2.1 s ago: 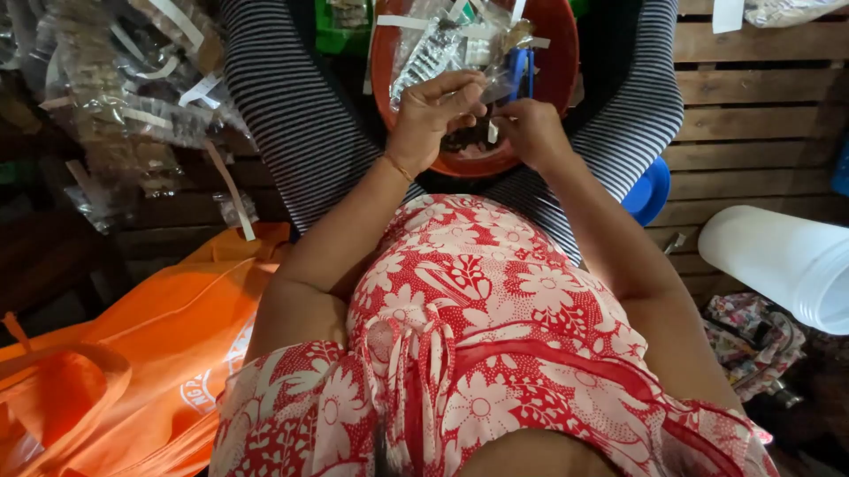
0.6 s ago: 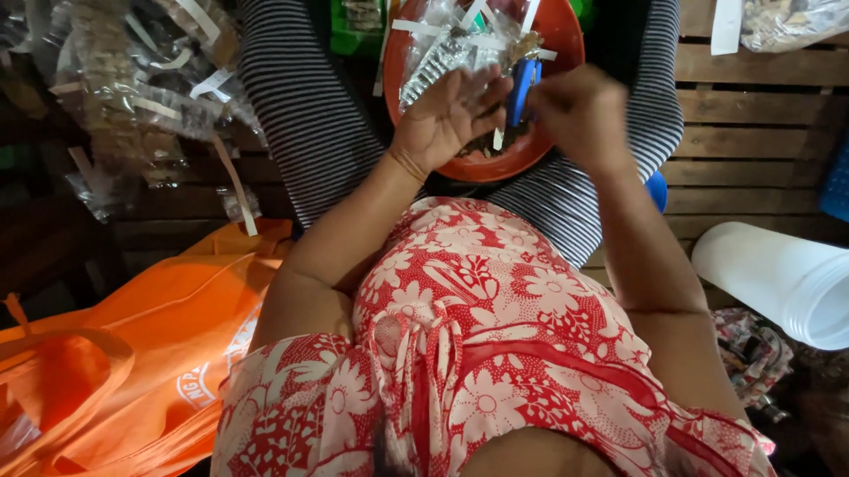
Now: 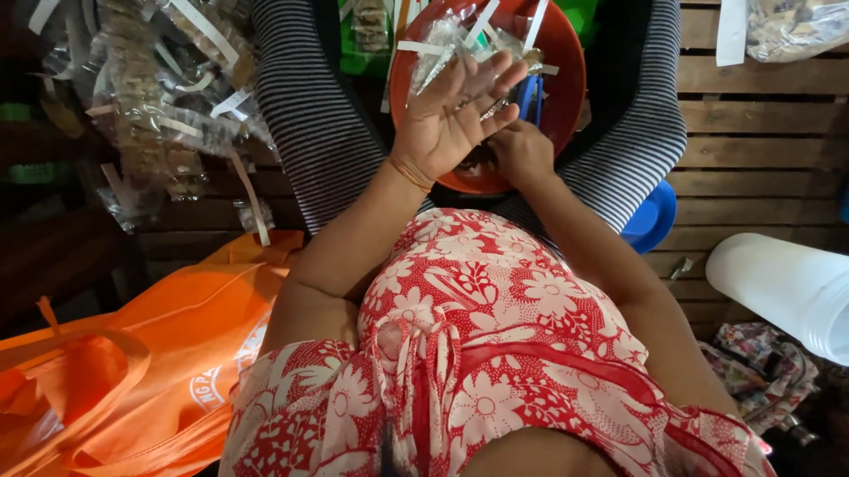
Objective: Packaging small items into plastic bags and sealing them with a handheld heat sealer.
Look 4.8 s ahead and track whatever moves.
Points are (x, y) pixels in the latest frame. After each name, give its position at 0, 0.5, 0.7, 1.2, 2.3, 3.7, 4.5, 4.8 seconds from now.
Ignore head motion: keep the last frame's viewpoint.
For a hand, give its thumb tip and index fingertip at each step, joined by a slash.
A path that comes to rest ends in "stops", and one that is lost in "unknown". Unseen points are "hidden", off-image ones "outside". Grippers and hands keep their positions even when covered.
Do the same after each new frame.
small clear bag with dark bits: (478, 82) (516, 103) (517, 111) (515, 122) (538, 118) (540, 145) (549, 180) (528, 168)
left hand: (459, 70)/(471, 74) (496, 102)/(502, 100) (502, 111)/(512, 106) (503, 107)/(516, 105) (537, 75)/(533, 112) (532, 142)/(530, 138) (534, 176)/(540, 170) (525, 170)/(516, 170)
right hand: (489, 139)/(488, 135) (535, 99)/(541, 87) (525, 109)/(533, 99) (530, 111)/(538, 103) (562, 102)/(568, 102) (561, 127)/(560, 137) (543, 158)/(525, 159) (520, 167)/(522, 164)

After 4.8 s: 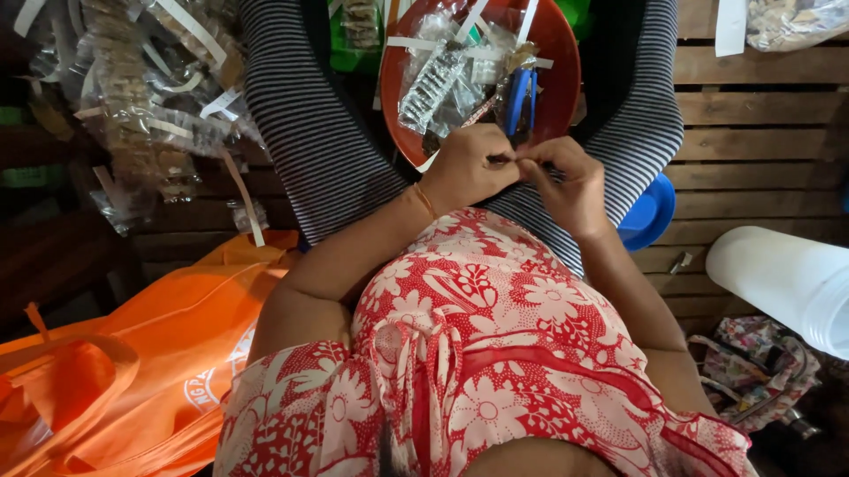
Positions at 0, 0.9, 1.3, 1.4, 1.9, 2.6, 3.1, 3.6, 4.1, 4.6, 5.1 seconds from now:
small clear bag with dark bits: (523, 162) (598, 143) (566, 158) (556, 152) (506, 91) (499, 80) (527, 82) (534, 90) (540, 85) (542, 89) (530, 85)
white strip of dark-filled packets: (427, 89) (427, 89) (466, 57) (465, 58) (472, 90) (493, 107) (513, 115) (516, 121) stops
left hand: (520, 164)/(510, 164) (479, 118)/(475, 117) (466, 39)/(461, 15) (468, 45)/(458, 18) (483, 72)/(478, 68) (495, 68)/(504, 51) (521, 74)/(523, 53) (526, 78)/(518, 28) (537, 81)/(521, 12) (540, 80)/(527, 11) (537, 86)/(540, 86)
right hand: (514, 162)/(516, 158) (634, 137)/(627, 146) (595, 147)/(591, 148) (583, 139)/(578, 139) (520, 81)/(514, 83) (530, 65)/(527, 67) (550, 71)/(549, 69) (557, 78)/(556, 81) (550, 77)/(544, 73) (554, 69)/(549, 79) (552, 65)/(551, 77)

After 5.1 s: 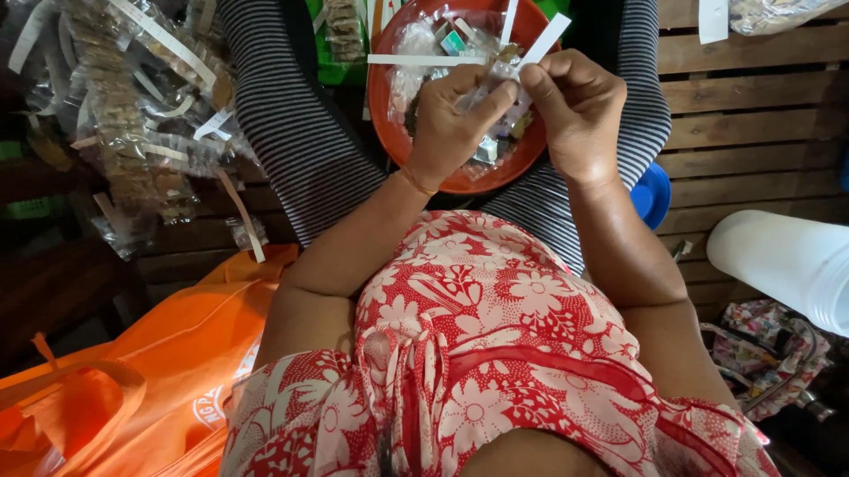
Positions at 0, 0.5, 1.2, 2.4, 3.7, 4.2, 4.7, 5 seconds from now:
blue handheld sealer: (512, 88) (512, 88) (542, 64) (553, 47) (546, 49) (548, 49) (565, 57) (583, 91)
small clear bag with dark bits: (507, 90) (481, 77) (485, 85) (510, 102) (506, 107) (506, 102) hidden hidden
white strip of dark-filled packets: (494, 130) (486, 113) (474, 123) (482, 141) (485, 150) (491, 149) (435, 106) (450, 95)
left hand: (513, 90)/(517, 90) (471, 70)/(471, 77) (474, 78)/(471, 88) (510, 92)/(507, 112) (527, 102)/(475, 131) (520, 100)/(513, 121) (443, 56)/(446, 58) (434, 53)/(447, 37)
right hand: (526, 69)/(526, 80) (521, 72)/(521, 68) (526, 63)/(557, 35) (552, 32)/(561, 34) (539, 47)/(548, 39) (530, 47)/(553, 38) (558, 43)/(578, 38) (571, 85)/(573, 75)

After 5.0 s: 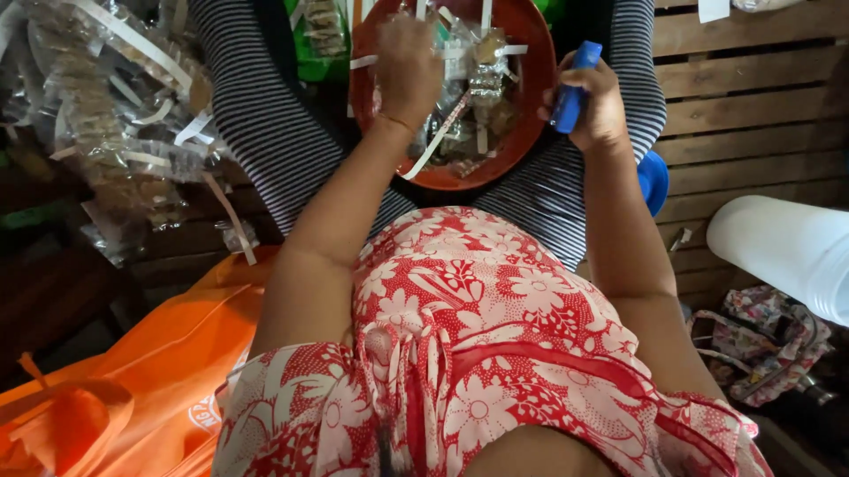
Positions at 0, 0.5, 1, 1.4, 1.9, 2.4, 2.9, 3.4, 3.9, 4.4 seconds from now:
blue handheld sealer: (574, 87) (560, 99) (565, 118) (566, 124) (574, 120) (582, 124) (593, 135) (600, 140) (607, 140) (591, 138)
small clear bag with dried leaves: (501, 117) (501, 117) (513, 102) (529, 106) (529, 98) (528, 113) (541, 124) (540, 133) (541, 139) (529, 137)
left hand: (420, 48)/(432, 31) (470, 125)/(474, 130) (498, 110)/(478, 122) (497, 98)/(499, 124) (515, 90)/(511, 98) (521, 111)/(519, 51) (532, 113)/(548, 79) (529, 123)/(543, 97) (534, 126)/(537, 118) (534, 122)/(527, 122)
right hand: (562, 80)/(564, 70) (541, 91)/(546, 83) (543, 100)/(530, 82) (541, 112)/(536, 96) (549, 105)/(547, 79) (541, 107)/(566, 93) (549, 120)/(582, 93) (556, 133)/(601, 107) (555, 128)/(590, 99) (533, 127)/(549, 130)

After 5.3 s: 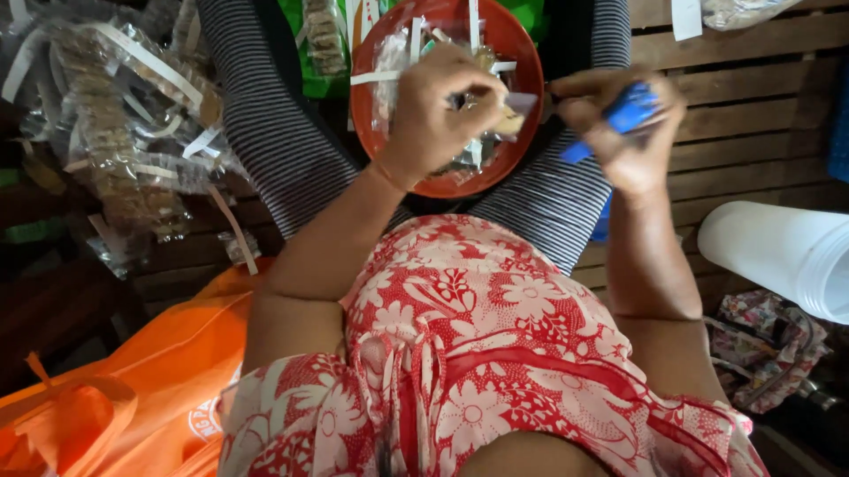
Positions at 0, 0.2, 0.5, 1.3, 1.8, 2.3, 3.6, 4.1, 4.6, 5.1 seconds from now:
blue handheld sealer: (613, 121) (580, 120) (582, 127) (605, 121) (588, 105) (600, 110) (618, 106) (642, 78) (631, 62) (624, 68)
small clear bag with dried leaves: (515, 114) (522, 129) (516, 139) (551, 125) (532, 115) (533, 116) (547, 120) (543, 115) (546, 128) (553, 134)
white strip of dried-leaf packets: (483, 61) (483, 61) (483, 61) (485, 84) (527, 87) (529, 127) (534, 137) (529, 133) (531, 145) (536, 151)
left hand: (507, 90)/(498, 91) (519, 106)/(515, 109) (503, 116)/(497, 119) (464, 39)/(470, 54) (529, 71)/(529, 75) (524, 58)/(479, 108) (550, 105)/(550, 96) (541, 90)/(541, 94) (547, 108)/(550, 111) (560, 109)/(560, 124)
right hand: (571, 107)/(589, 108) (527, 115)/(558, 120) (512, 127)/(557, 131) (566, 108)/(595, 117) (538, 94)/(575, 98) (551, 87)/(586, 102) (561, 88)/(606, 96) (660, 57)/(666, 59) (664, 43)/(632, 21) (646, 60)/(617, 62)

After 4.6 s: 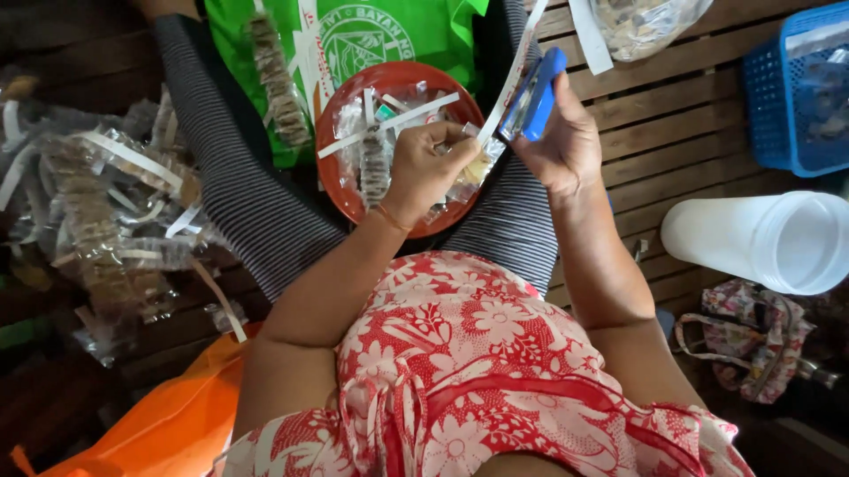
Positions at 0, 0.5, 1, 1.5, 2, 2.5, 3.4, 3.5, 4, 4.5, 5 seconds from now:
blue handheld sealer: (536, 95) (533, 102) (528, 101) (526, 97) (494, 128) (519, 141) (513, 156) (489, 159) (448, 169) (455, 167) (467, 166)
small clear bag with dried leaves: (480, 159) (487, 163) (482, 163) (480, 179) (473, 190) (396, 137) (436, 118) stops
white strip of dried-leaf packets: (470, 175) (475, 179) (471, 179) (468, 193) (472, 210) (400, 164) (436, 142) stops
left hand: (477, 142)/(482, 145) (487, 141)/(490, 154) (489, 142)/(489, 147) (506, 148)/(458, 172) (489, 171)/(483, 187) (385, 109)/(387, 112) (360, 136)/(366, 134) (367, 146)/(363, 139) (375, 136)/(374, 129) (403, 98)/(410, 97) (410, 178)/(395, 161)
right hand: (556, 78)/(529, 64) (548, 92)/(527, 97) (538, 93)/(527, 91) (527, 99)/(519, 96) (488, 128)/(494, 124) (522, 136)/(515, 116) (511, 153)/(503, 131) (482, 157)/(482, 135) (434, 166)/(448, 150) (444, 165)/(452, 145) (448, 160)/(454, 150)

